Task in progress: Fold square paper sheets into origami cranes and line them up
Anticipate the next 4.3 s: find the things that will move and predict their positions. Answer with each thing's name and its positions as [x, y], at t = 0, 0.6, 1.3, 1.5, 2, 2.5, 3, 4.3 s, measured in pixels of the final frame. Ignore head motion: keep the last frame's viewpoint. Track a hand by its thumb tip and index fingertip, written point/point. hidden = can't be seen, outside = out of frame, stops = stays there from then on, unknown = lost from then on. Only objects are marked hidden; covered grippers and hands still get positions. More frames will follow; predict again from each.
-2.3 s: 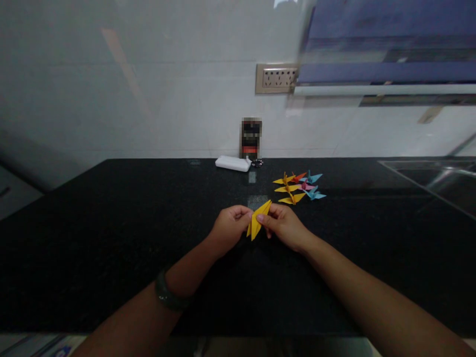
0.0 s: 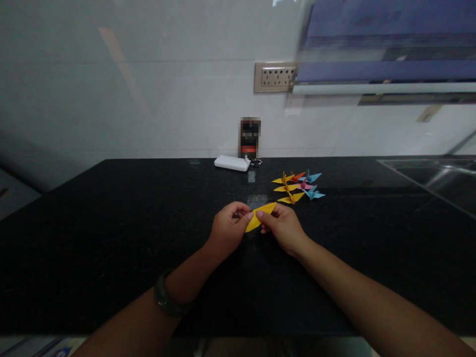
left hand: [251, 214]/[251, 214] [251, 215]/[258, 213] [252, 217]/[255, 218] [252, 218]/[254, 219] [254, 218]/[255, 223] [252, 212]/[252, 213] [255, 215]/[256, 214] [253, 214]/[256, 209]

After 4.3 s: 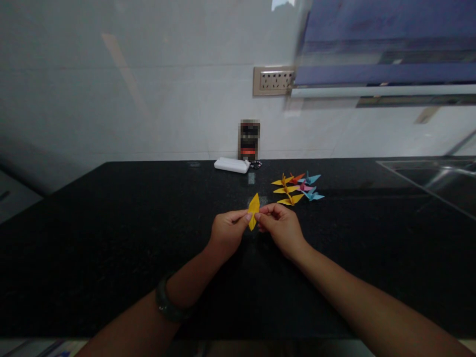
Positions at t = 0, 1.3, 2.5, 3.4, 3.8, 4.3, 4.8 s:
left hand: [252, 216]/[255, 211] [249, 215]/[254, 209] [254, 217]/[256, 222] stops

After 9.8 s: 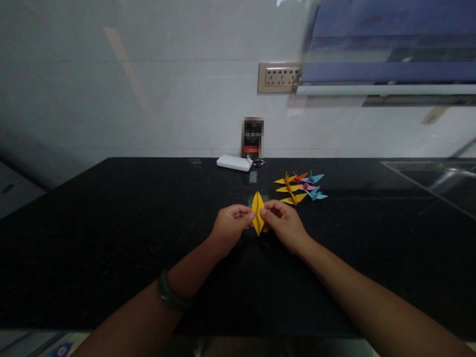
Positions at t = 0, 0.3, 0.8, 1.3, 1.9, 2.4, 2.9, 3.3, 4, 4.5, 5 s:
yellow partly folded origami paper: [258, 213] [257, 214] [259, 213] [257, 215] [255, 216] [253, 216] [251, 214] [252, 215] [247, 212] [261, 222] [265, 228]
left hand: [257, 215]/[255, 214] [256, 216]/[255, 215] [260, 218]/[262, 217] [260, 215]/[258, 216] [261, 217]/[259, 218] [259, 215]/[255, 220] [256, 214]/[248, 220] [256, 214]/[249, 221] [252, 210]/[247, 218] [266, 228]/[264, 232] [268, 232]/[266, 239]
right hand: [258, 210]/[260, 211] [258, 214]/[262, 210] [261, 214]/[260, 213] [258, 212]/[261, 208] [256, 217]/[260, 225] [257, 216]/[263, 224] [251, 225]/[257, 231] [252, 224]/[260, 234] [255, 226]/[258, 228] [255, 220]/[260, 220] [264, 203]/[270, 221]

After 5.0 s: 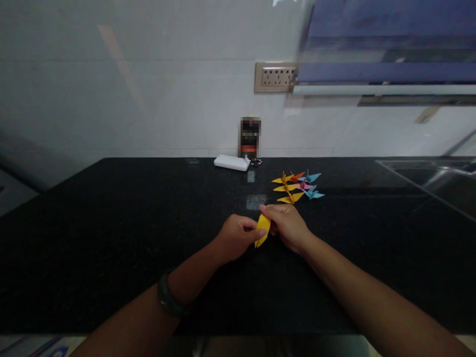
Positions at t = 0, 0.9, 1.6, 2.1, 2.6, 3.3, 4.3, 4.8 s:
yellow partly folded origami paper: [263, 228] [256, 216] [253, 213] [249, 208] [257, 212] [253, 215] stops
left hand: [266, 232]/[264, 239] [262, 223]/[260, 227] [257, 216]/[260, 218] [253, 210]/[255, 216] [258, 215]/[254, 219] [257, 214]/[249, 215] [253, 214]/[251, 216] [258, 215]/[255, 216]
right hand: [261, 203]/[267, 222] [257, 214]/[260, 215] [260, 224]/[248, 221] [262, 219]/[255, 222] [260, 205]/[265, 217] [255, 212]/[252, 217] [252, 218]/[252, 224] [255, 214]/[257, 221]

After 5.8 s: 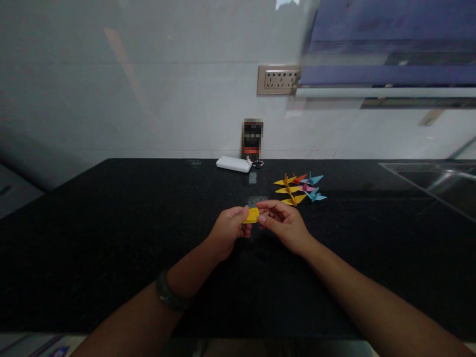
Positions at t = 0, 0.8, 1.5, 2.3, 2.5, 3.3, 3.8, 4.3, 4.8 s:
yellow partly folded origami paper: [252, 215] [254, 214] [256, 213] [255, 214] [257, 215] [261, 222] [257, 218] stops
left hand: [252, 206]/[255, 216] [259, 221]/[257, 211] [252, 217]/[257, 220] [252, 217]/[255, 220] [254, 218]/[255, 217] [261, 218]/[259, 219] [256, 215]/[253, 215] [253, 212]/[252, 219] [255, 211]/[253, 221]
right hand: [259, 218]/[257, 207] [261, 215]/[259, 204] [261, 218]/[253, 207] [260, 216]/[257, 213] [261, 214]/[259, 214] [259, 215]/[261, 218] [256, 217]/[261, 223] [252, 220]/[256, 227] [251, 221]/[260, 233]

